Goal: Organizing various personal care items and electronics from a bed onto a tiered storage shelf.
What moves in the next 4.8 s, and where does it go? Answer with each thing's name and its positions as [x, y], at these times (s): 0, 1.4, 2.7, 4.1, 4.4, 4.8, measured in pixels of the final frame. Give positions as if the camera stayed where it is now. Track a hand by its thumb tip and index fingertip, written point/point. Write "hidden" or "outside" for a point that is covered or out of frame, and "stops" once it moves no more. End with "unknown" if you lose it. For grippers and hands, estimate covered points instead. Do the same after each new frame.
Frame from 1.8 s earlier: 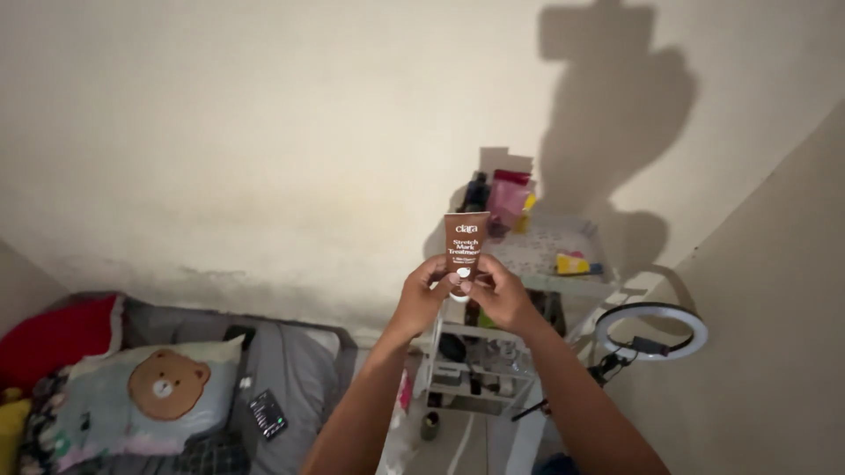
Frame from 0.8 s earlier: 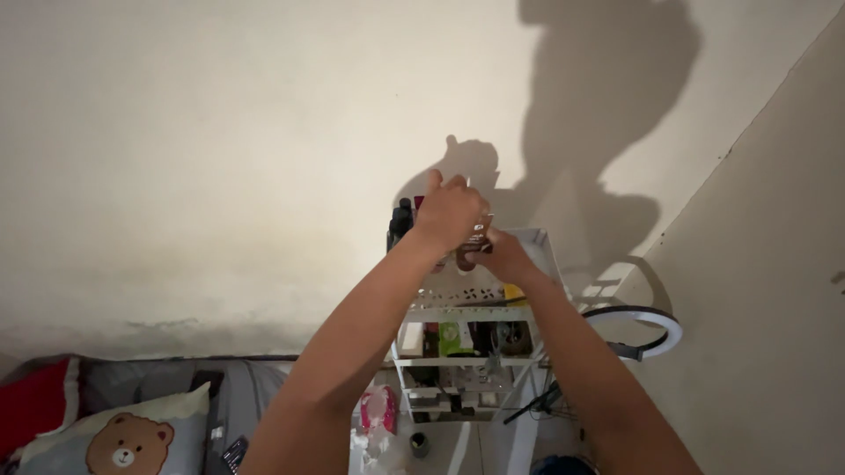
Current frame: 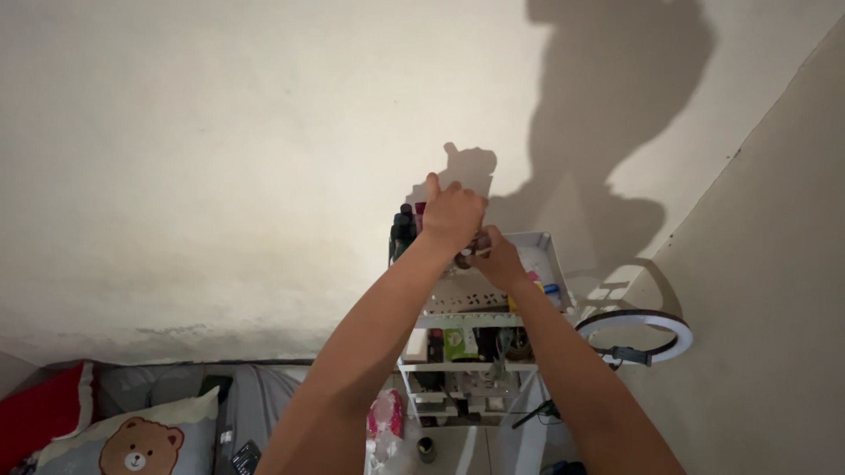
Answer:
left hand: [467, 217]/[472, 218] outside outside outside outside outside
right hand: [465, 257]/[476, 236] outside outside outside outside outside

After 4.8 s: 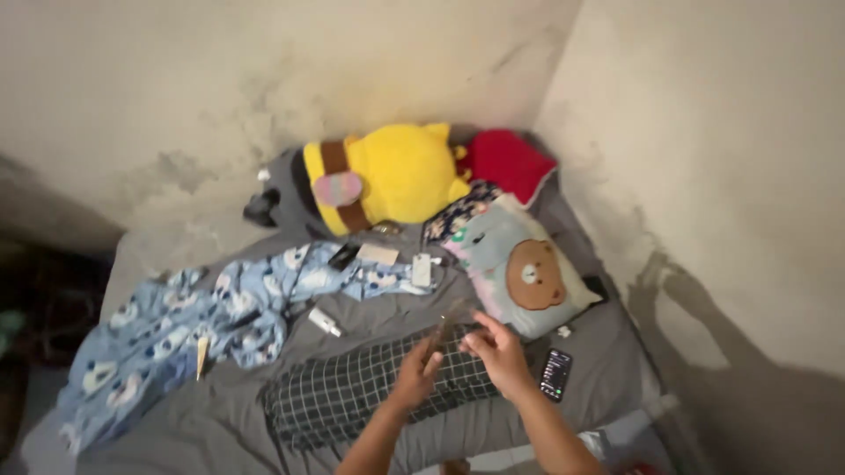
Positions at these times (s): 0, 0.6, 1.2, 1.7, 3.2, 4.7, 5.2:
clear phone case: [449, 327] outside outside outside hidden hidden hidden
white phone case with ring: [421, 270] [421, 270] [421, 270] [421, 270] [421, 270] [421, 270] [422, 252]
left hand: [446, 359]/[442, 333] [604, 463]/outside outside outside [581, 458]/[589, 428] [385, 280]/[396, 278] [412, 269]/[416, 267]
right hand: [472, 337]/[470, 318] outside outside outside outside [433, 271]/[432, 273] [432, 272]/[432, 270]

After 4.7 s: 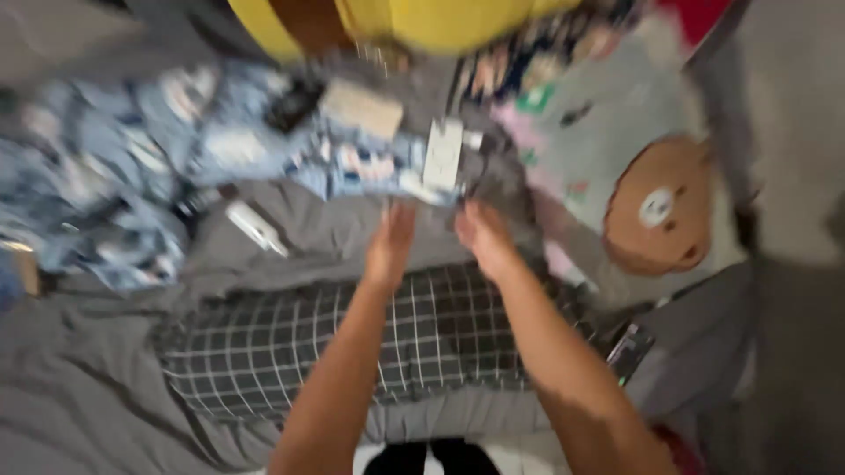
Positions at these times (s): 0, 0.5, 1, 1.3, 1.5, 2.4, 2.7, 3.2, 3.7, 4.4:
white phone case with ring: [444, 154] [453, 147] [450, 199] [465, 356] outside hidden outside outside outside hidden
left hand: [380, 217]/[399, 205] [430, 182]/[436, 170] [443, 229]/[433, 210] [459, 379]/[473, 358] outside outside outside outside outside outside
right hand: [474, 208]/[468, 205] [461, 184]/[461, 175] [457, 245]/[460, 238] [463, 446]/[486, 442] outside outside outside outside outside outside

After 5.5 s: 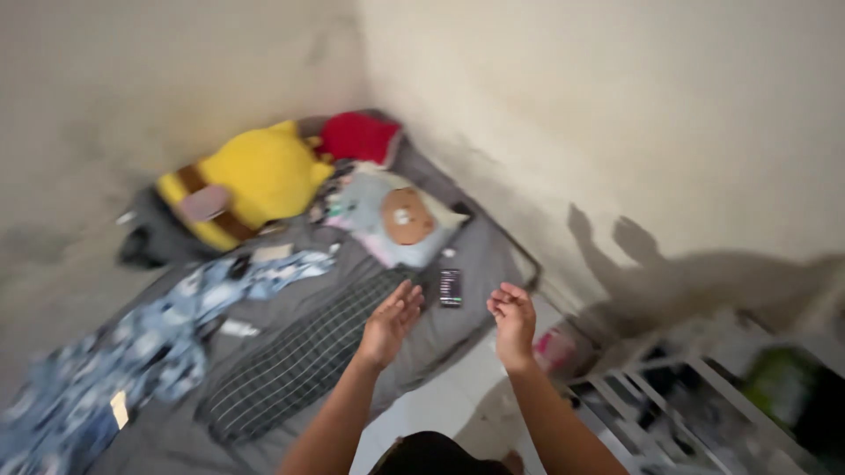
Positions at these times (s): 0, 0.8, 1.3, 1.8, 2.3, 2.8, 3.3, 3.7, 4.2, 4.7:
white bottle with clear cap: [239, 327] [239, 327] [239, 327] [239, 327] [239, 327] [239, 327] [248, 300] [231, 307] [218, 291] [302, 316]
left hand: [400, 303]/[408, 284] [206, 343]/[212, 324] [145, 356]/[152, 337] [115, 352]/[126, 337] [128, 333]/[144, 324] [221, 297]/[226, 295] [219, 301]/[221, 299] [216, 320]/[212, 316] [201, 310]/[202, 303] [280, 332]/[292, 314]
right hand: [505, 303]/[505, 286] [327, 278]/[323, 266] [258, 267]/[251, 266] [226, 264]/[220, 266] [218, 275]/[219, 279] [270, 301]/[273, 299] [254, 305]/[266, 293] [222, 295]/[229, 276] [210, 306]/[212, 294] [294, 337]/[303, 313]

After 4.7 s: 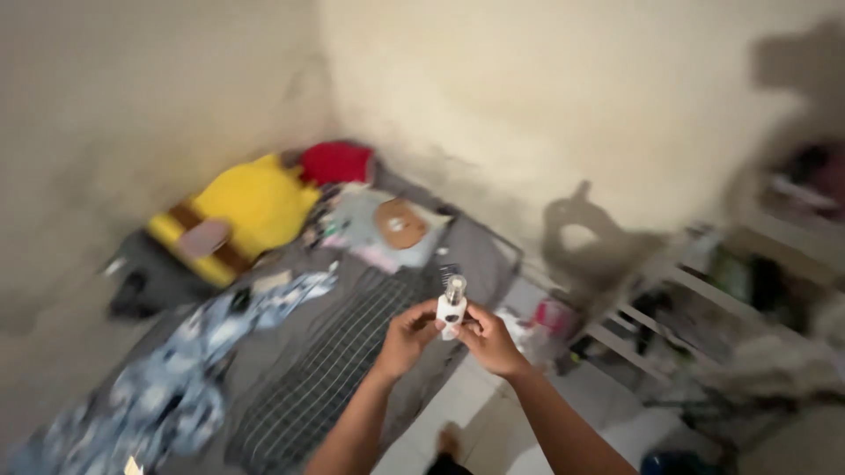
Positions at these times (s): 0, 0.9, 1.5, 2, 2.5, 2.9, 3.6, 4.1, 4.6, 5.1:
white bottle with clear cap: [452, 306] [716, 319] outside outside outside outside outside hidden hidden hidden
left hand: [441, 325]/[446, 305] [707, 326]/[717, 316] [843, 242]/outside outside outside outside [628, 193]/[621, 179] [407, 410]/[394, 371] outside outside
right hand: [455, 328]/[451, 304] [729, 338]/[740, 317] outside outside outside outside [740, 188]/[748, 160] [506, 284]/[493, 263] [347, 366]/[335, 363] [245, 360]/[232, 363]

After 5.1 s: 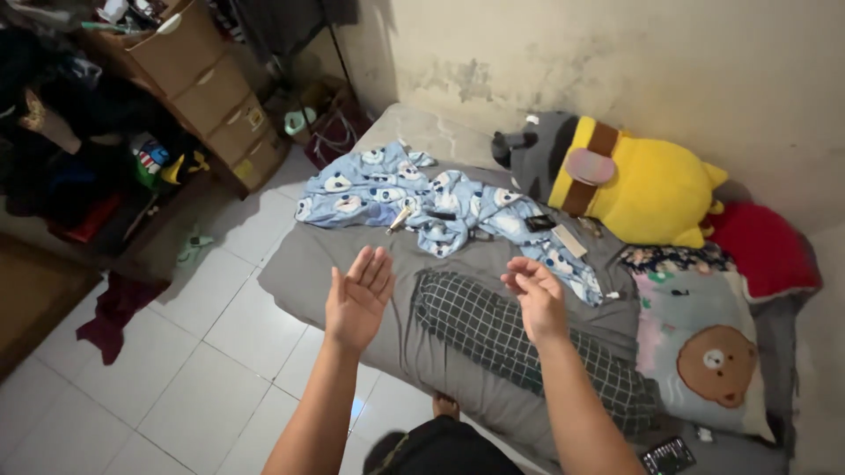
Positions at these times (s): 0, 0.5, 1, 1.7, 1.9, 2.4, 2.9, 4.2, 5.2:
slim gold tube: [400, 218] [400, 218] [400, 218] [400, 218] [400, 218] [410, 211] [388, 192] [541, 464] outside
left hand: [333, 267]/[369, 248] [333, 221]/[366, 208] [303, 162]/[332, 164] [381, 197]/[393, 207] [405, 207]/[412, 213] [398, 215]/[401, 215] [379, 196]/[382, 198] [515, 449]/[526, 458] outside
right hand: [523, 275]/[515, 264] [504, 230]/[499, 219] [432, 194]/[432, 190] [418, 224]/[417, 226] [417, 220]/[419, 219] [404, 220]/[407, 219] [382, 198]/[381, 201] [506, 474]/[525, 465] outside

